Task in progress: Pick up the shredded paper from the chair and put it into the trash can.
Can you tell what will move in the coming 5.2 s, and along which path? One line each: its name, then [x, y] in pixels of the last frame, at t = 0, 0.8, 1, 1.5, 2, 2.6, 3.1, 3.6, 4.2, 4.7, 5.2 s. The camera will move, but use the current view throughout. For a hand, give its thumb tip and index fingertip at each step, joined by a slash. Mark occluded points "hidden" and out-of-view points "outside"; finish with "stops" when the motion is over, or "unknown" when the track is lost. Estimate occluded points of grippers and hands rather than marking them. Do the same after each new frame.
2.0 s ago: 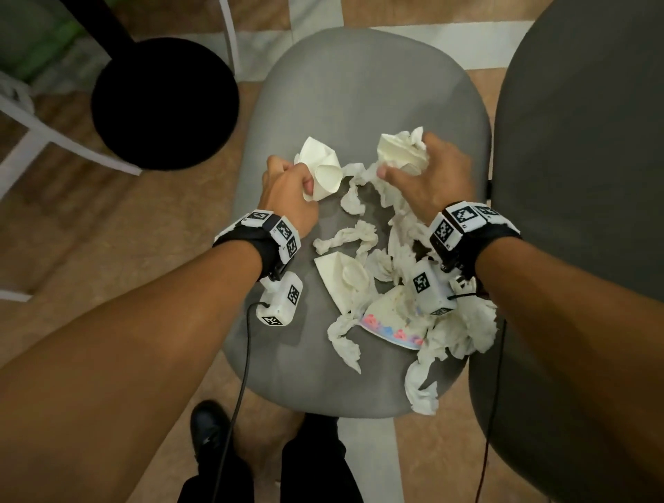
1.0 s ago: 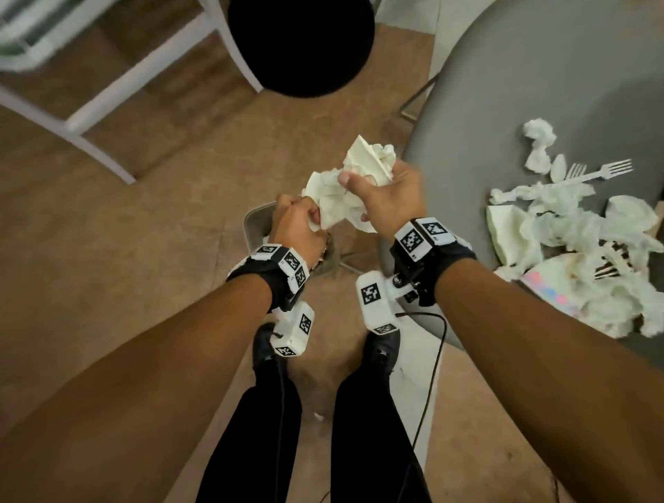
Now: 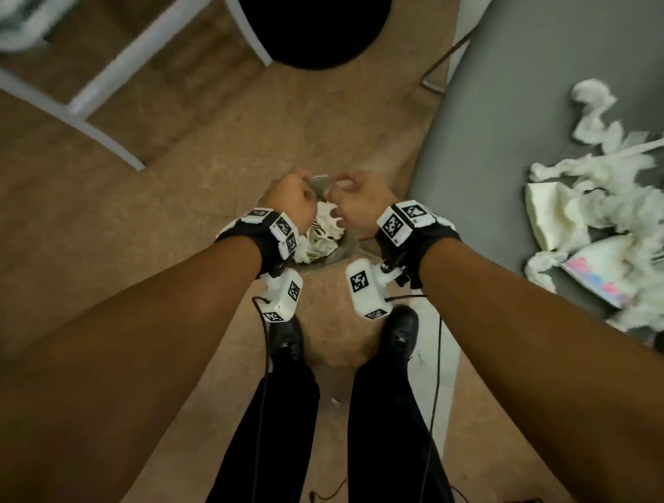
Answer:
flattened white paper cup with tissue: [553, 215] [553, 215] [566, 204] [536, 181] [488, 186] [370, 223] [297, 246] stops
white plastic forks: [639, 146] [628, 149] [617, 152] [611, 142] outside [379, 147] [305, 203] hidden hidden hidden hidden
white plastic spoon: [612, 139] [612, 139] [612, 139] [612, 139] [612, 139] [612, 139] [612, 139] [612, 139] [546, 145] [593, 109] [582, 131]
small twisted white tissue: [591, 110] [591, 110] [591, 110] [591, 110] [591, 110] [591, 110] [591, 110] [591, 110] [591, 110] [591, 110] [579, 119]
left hand: [309, 191]/[315, 188] [585, 211]/[591, 182] [585, 186]/[588, 163] [546, 163]/[544, 144] [494, 166]/[488, 147] [371, 195]/[358, 183] [288, 220]/[277, 219] [276, 208]/[282, 203] [548, 166]/[540, 150] [576, 141]/[578, 125] [584, 139]/[569, 134]
right hand: [322, 193]/[323, 185] outside [655, 168]/[657, 128] [613, 165]/[632, 177] outside [386, 172]/[389, 182] [303, 218]/[312, 219] [311, 212]/[314, 212] [615, 162]/[596, 165] [619, 193]/[613, 182] outside

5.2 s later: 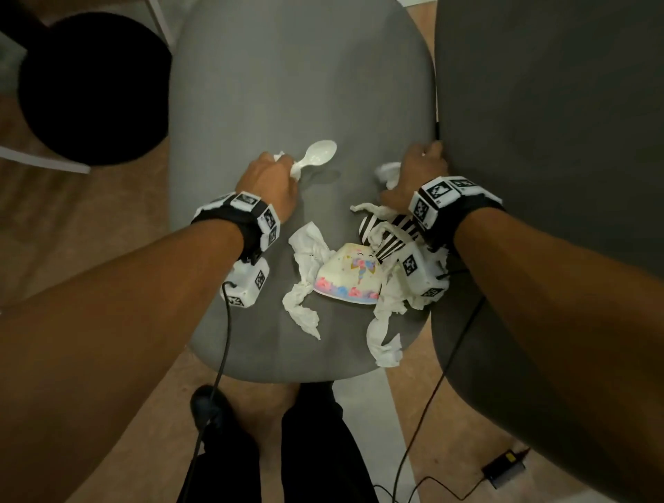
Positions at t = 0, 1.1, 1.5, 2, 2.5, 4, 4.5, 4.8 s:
white plastic spoon: [313, 157] [109, 240] hidden hidden hidden hidden hidden hidden
crumpled white paper scraps: [391, 175] [98, 237] [125, 311] [140, 304] hidden hidden hidden hidden
colorful patterned paper cup: [351, 275] [351, 275] [351, 275] [351, 275] [351, 275] [131, 294] [146, 318] [165, 329]
long twisted white tissue: [305, 275] [305, 275] [305, 275] [305, 275] [305, 275] [126, 303] [129, 328] [130, 304]
left hand: [291, 176]/[287, 172] [92, 273]/[89, 278] [120, 340]/[119, 330] [134, 334]/[139, 323] [135, 280]/[142, 280] [102, 311]/[116, 314] [110, 336]/[105, 317] [150, 331]/[153, 314]
right hand: [391, 191]/[415, 159] [92, 240]/[123, 238] [125, 318]/[155, 316] [153, 309]/[168, 299] [125, 279]/[141, 290] [133, 285]/[151, 262] [150, 312]/[146, 281] [158, 309]/[162, 297]

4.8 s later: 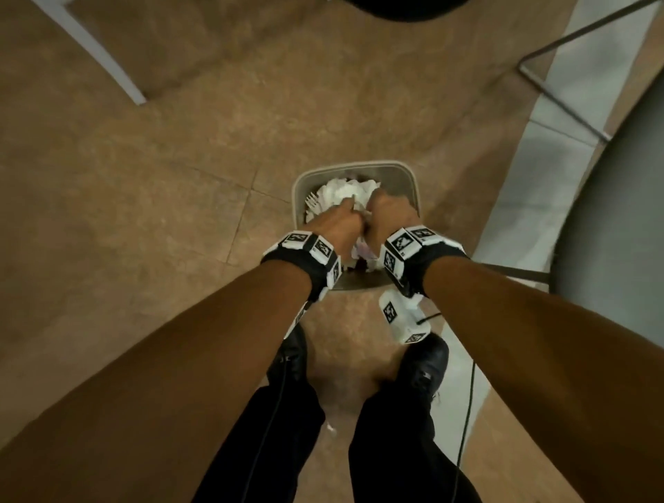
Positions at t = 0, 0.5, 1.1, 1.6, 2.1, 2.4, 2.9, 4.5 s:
long twisted white tissue: [345, 193] [366, 192] hidden hidden hidden hidden hidden hidden
wad of shredded white tissue: outside outside outside outside outside outside outside [345, 208]
left hand: [350, 241]/[357, 222] [342, 233]/[358, 208] outside outside outside outside outside [344, 228]/[340, 210]
right hand: [369, 221]/[375, 208] [393, 233]/[394, 206] outside outside outside outside outside [356, 248]/[344, 237]

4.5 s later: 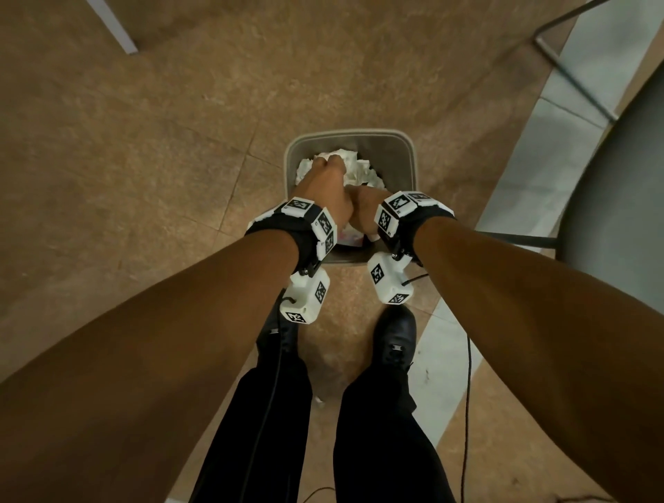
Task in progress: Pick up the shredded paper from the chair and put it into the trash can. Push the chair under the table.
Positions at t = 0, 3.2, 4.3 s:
gray padded chair: [620, 197] [620, 197] outside
left hand: [344, 191]/[340, 173] outside unknown
right hand: [354, 215]/[343, 204] outside unknown

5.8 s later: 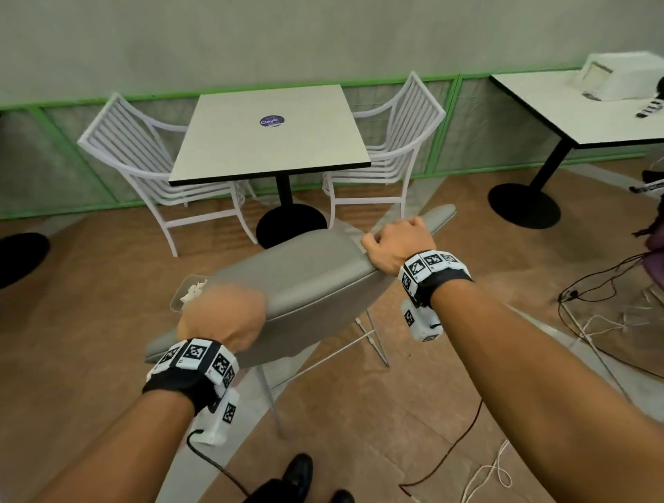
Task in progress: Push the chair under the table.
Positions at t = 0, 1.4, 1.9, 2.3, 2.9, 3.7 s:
gray padded chair: [303, 285] [287, 269] [280, 234] [275, 209] [267, 189] [264, 194]
left hand: [252, 291]/[239, 319] [197, 253]/[188, 269] [196, 206]/[191, 219] [201, 175]/[196, 189] [188, 147]/[187, 159] [189, 152]/[185, 164]
right hand: [369, 234]/[392, 260] [367, 220]/[384, 241] [349, 187]/[363, 202] [337, 157]/[348, 171] [318, 136]/[328, 147] [317, 141]/[322, 152]

